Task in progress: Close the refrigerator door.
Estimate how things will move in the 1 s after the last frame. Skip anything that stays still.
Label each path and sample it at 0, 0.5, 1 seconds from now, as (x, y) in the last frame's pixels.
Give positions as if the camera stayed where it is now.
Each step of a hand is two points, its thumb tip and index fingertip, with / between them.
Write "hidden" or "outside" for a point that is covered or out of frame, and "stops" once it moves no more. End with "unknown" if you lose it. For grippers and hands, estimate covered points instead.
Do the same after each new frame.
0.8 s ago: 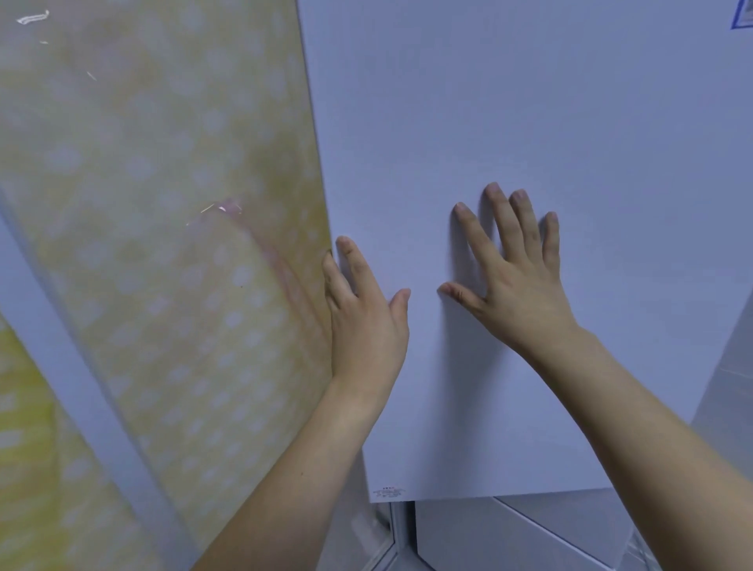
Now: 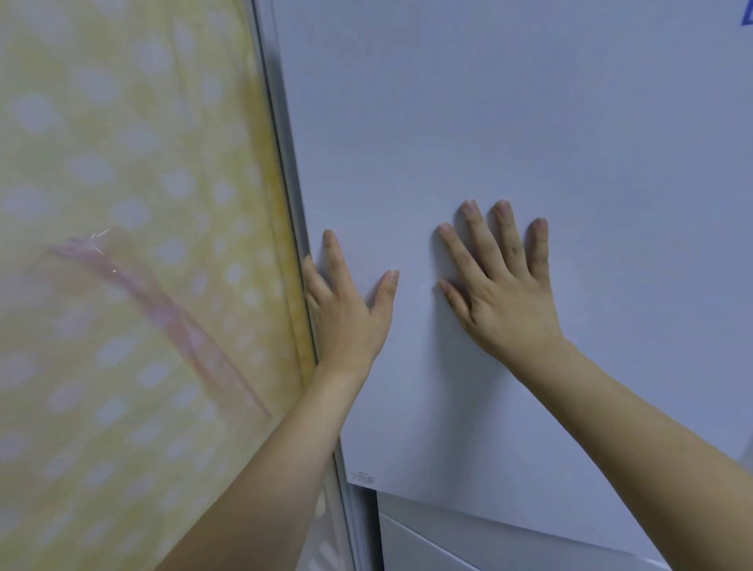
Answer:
left hand: (395, 272)/(329, 235) (411, 241)/(365, 222) (404, 244)/(364, 224)
right hand: (446, 271)/(455, 217) (452, 256)/(459, 210) (452, 256)/(460, 210)

